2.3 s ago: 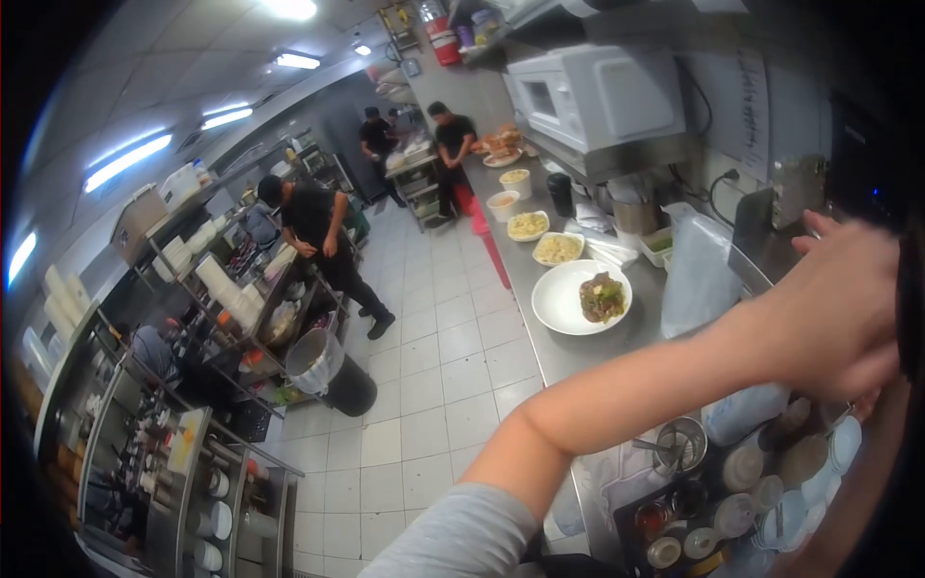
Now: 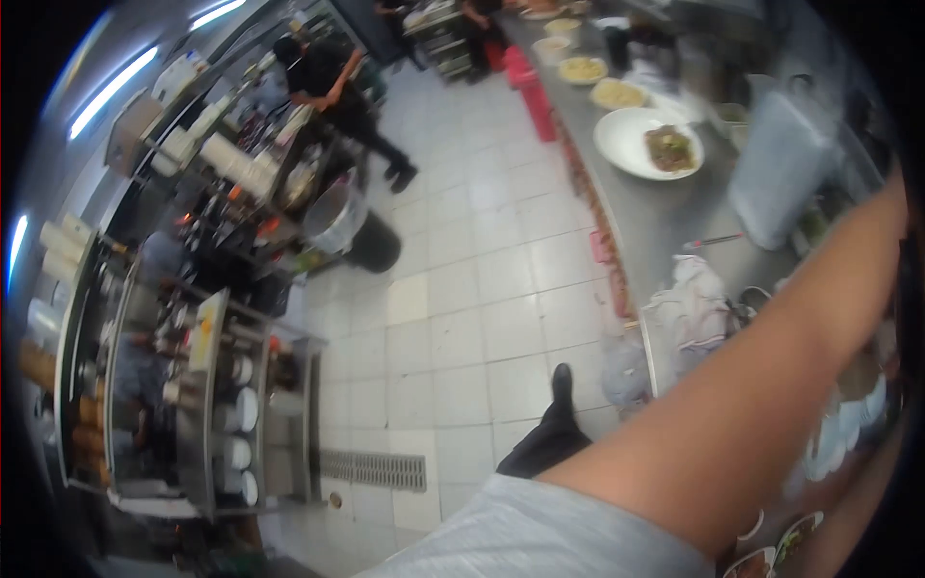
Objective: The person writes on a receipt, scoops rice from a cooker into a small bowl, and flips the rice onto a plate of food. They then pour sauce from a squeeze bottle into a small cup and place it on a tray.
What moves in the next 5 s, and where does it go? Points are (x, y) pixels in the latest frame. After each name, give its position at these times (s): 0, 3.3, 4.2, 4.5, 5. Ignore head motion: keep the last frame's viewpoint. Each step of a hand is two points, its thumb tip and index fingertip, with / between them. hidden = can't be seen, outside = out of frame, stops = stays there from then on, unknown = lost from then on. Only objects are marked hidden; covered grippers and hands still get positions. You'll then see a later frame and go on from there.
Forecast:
brown sauce squeeze bottle: hidden outside (873, 373) (857, 352) (858, 356)

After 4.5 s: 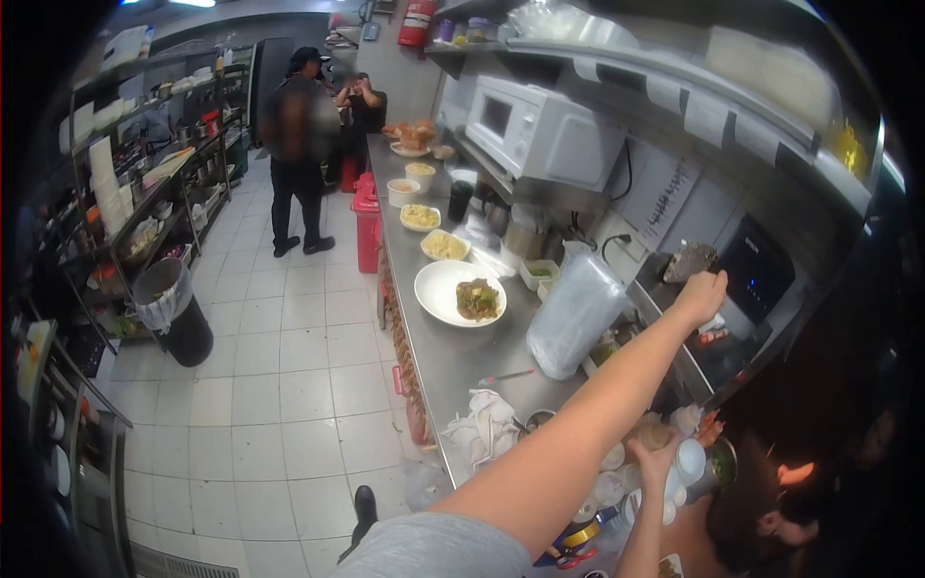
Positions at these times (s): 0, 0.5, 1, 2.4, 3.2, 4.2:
left hand: (724, 269)/(719, 302) (722, 275)/(716, 289) (706, 255)/(708, 276) unknown
right hand: (636, 440)/(669, 425) (687, 555)/(700, 541) unknown

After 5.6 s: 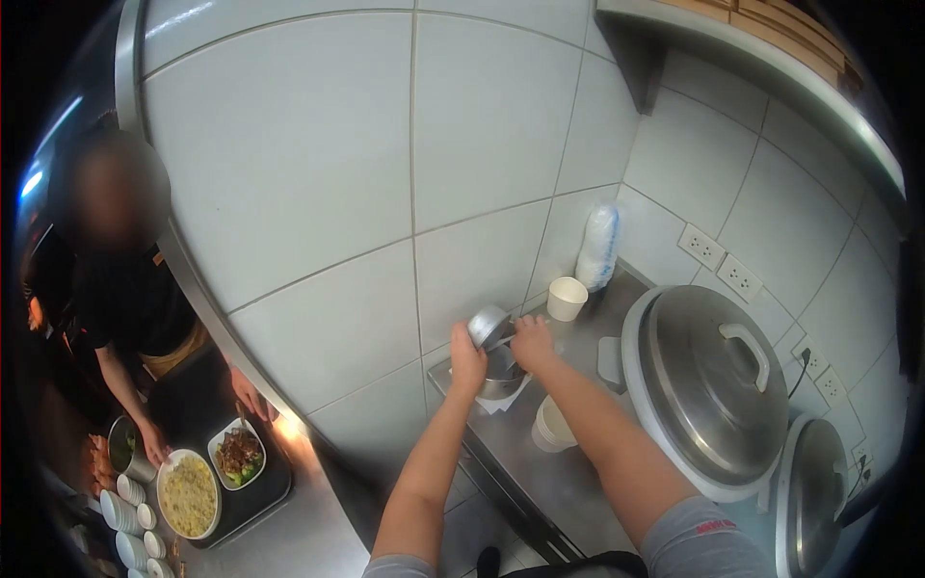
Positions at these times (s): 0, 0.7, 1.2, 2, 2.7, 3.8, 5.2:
small metal bowl (outer of nested pair): (490, 328) (504, 343) (470, 325) (470, 323) (504, 317) (718, 381) (735, 389)
small metal bowl (inner of nested pair): (493, 329) (507, 345) (475, 326) (473, 320) (505, 314) (720, 380) (738, 386)
white plastic rice paddle: (506, 341) (721, 329) (836, 336) (787, 333) (746, 331) (750, 436) (748, 450)
steel lid of the white rice cooker: (714, 381) (718, 383) (820, 406) (827, 476) (833, 465) stops
left hand: (476, 345)/(470, 324) (483, 354)/(486, 330) (453, 340)/(437, 316) (457, 337)/(437, 318) (495, 329)/(502, 324) (717, 396)/(701, 364) (734, 389)/(724, 388)
right hand: (516, 342)/(517, 337) (739, 347)/(743, 331) (852, 365)/(849, 349) (845, 444)/(854, 431) (743, 354)/(743, 353) (761, 433)/(758, 433) (754, 448)/(757, 450)

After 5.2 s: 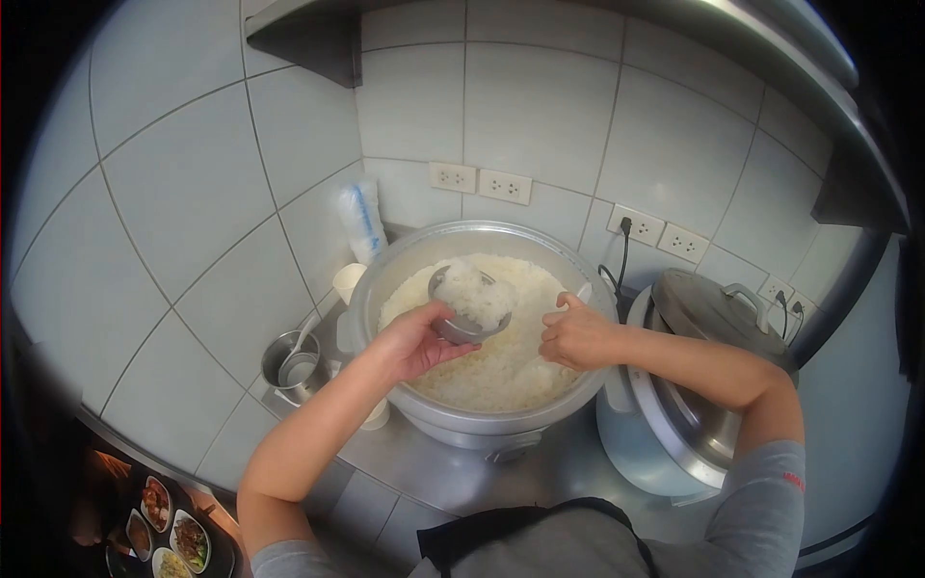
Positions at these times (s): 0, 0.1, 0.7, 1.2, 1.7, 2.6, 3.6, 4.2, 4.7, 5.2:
small metal bowl (outer of nested pair): (468, 308) (467, 307) (443, 300) (434, 288) (420, 276) (461, 299) (451, 294) (434, 278) (378, 302) (298, 399)
small metal bowl (inner of nested pair): (470, 303) (469, 303) (442, 294) (433, 281) (420, 273) (461, 296) (450, 290) (433, 273) (378, 299) (297, 398)
white plastic rice paddle: (549, 361) (544, 365) (457, 280) (452, 260) (514, 236) (573, 356) (465, 259) (472, 240) (673, 236) (730, 246)
left hand: (452, 311)/(462, 311) (450, 318)/(455, 311) (433, 298)/(445, 296) (422, 297)/(435, 284) (414, 296)/(429, 282) (445, 315)/(458, 301) (437, 300)/(447, 292) (428, 297)/(432, 277) (361, 329)/(385, 304) (286, 430)/(299, 398)
right hand: (557, 357)/(563, 356) (557, 364)/(565, 362) (503, 293)/(477, 275) (494, 273)/(469, 258) (540, 249)/(532, 240) (591, 344)/(597, 344) (524, 281)/(484, 260) (512, 279)/(478, 249) (695, 249)/(691, 232) (748, 273)/(738, 242)

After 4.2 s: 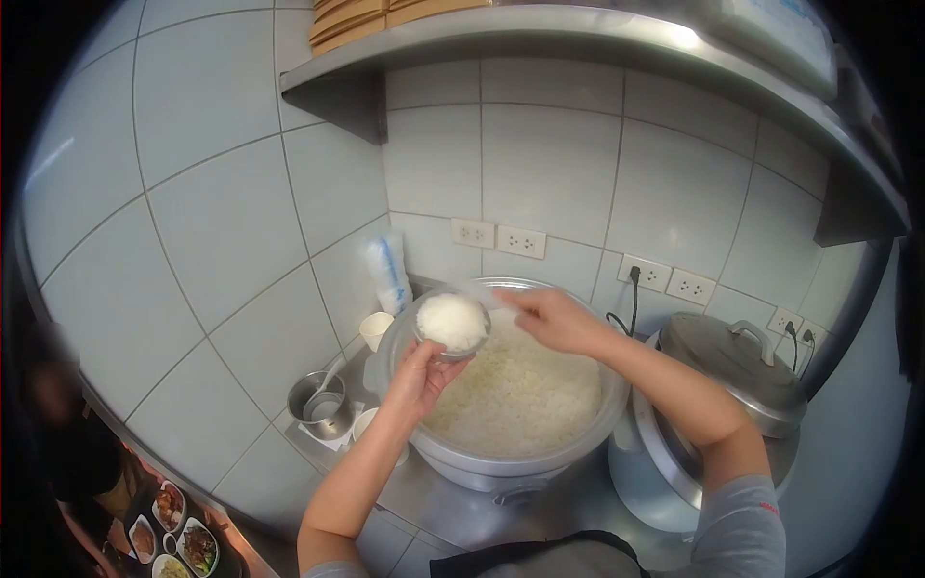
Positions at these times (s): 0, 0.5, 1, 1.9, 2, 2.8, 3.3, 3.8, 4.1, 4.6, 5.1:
small metal bowl (outer of nested pair): (451, 328) (401, 347) (324, 428) outside outside outside outside stops
small metal bowl (inner of nested pair): (451, 324) (401, 344) (324, 427) outside outside outside outside stops
white plastic rice paddle: (484, 295) (676, 281) (728, 285) (463, 303) (448, 353) outside outside outside outside outside outside
steel lid of the white rice cooker: (731, 366) (731, 366) (705, 363) (503, 359) (505, 374) (496, 383) stops
left hand: (445, 345)/(450, 327) (385, 369)/(407, 349) (312, 453)/(325, 428) outside outside outside outside outside outside outside outside
right hand: (520, 329)/(490, 302) (698, 292)/(694, 275) (747, 309)/(736, 280) (500, 300)/(483, 277) (472, 316)/(455, 287) outside outside outside outside outside outside

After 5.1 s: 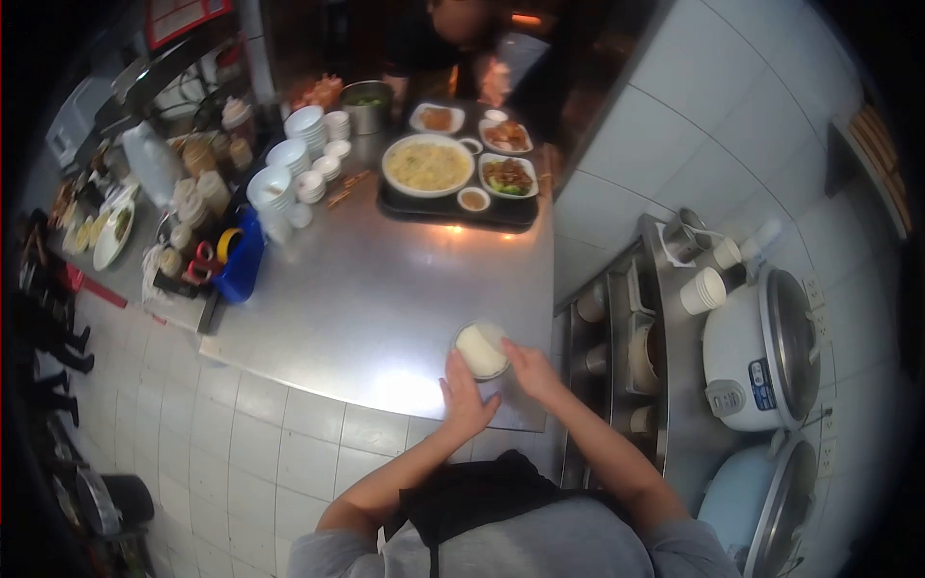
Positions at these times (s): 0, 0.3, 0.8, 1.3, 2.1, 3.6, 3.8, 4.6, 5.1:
small metal bowl (outer of nested pair): (481, 353) (487, 351) (489, 350) (484, 355) (196, 479) (94, 239) (102, 247) (98, 226) (106, 239)
small metal bowl (inner of nested pair): (481, 351) (486, 351) (487, 350) (481, 355) (198, 474) (95, 241) (95, 242) (95, 244) (104, 243)
white plastic rice paddle: (496, 338) (531, 319) hidden hidden hidden hidden hidden hidden hidden
left hand: (496, 399)/(458, 357) (499, 379)/(467, 319) (500, 374)/(492, 318) (497, 377)/(476, 323) (159, 471)/(164, 450) (105, 270)/(113, 267) (109, 272)/(115, 268) (88, 266)/(91, 270) (104, 255)/(105, 253)
right hand: (506, 350)/(499, 346) (548, 318)/(535, 325) (704, 227)/(706, 216) (668, 214)/(678, 201) (198, 466)/(195, 465) (92, 240)/(100, 231) (104, 258)/(100, 247) (96, 231)/(102, 226) (105, 234)/(112, 233)

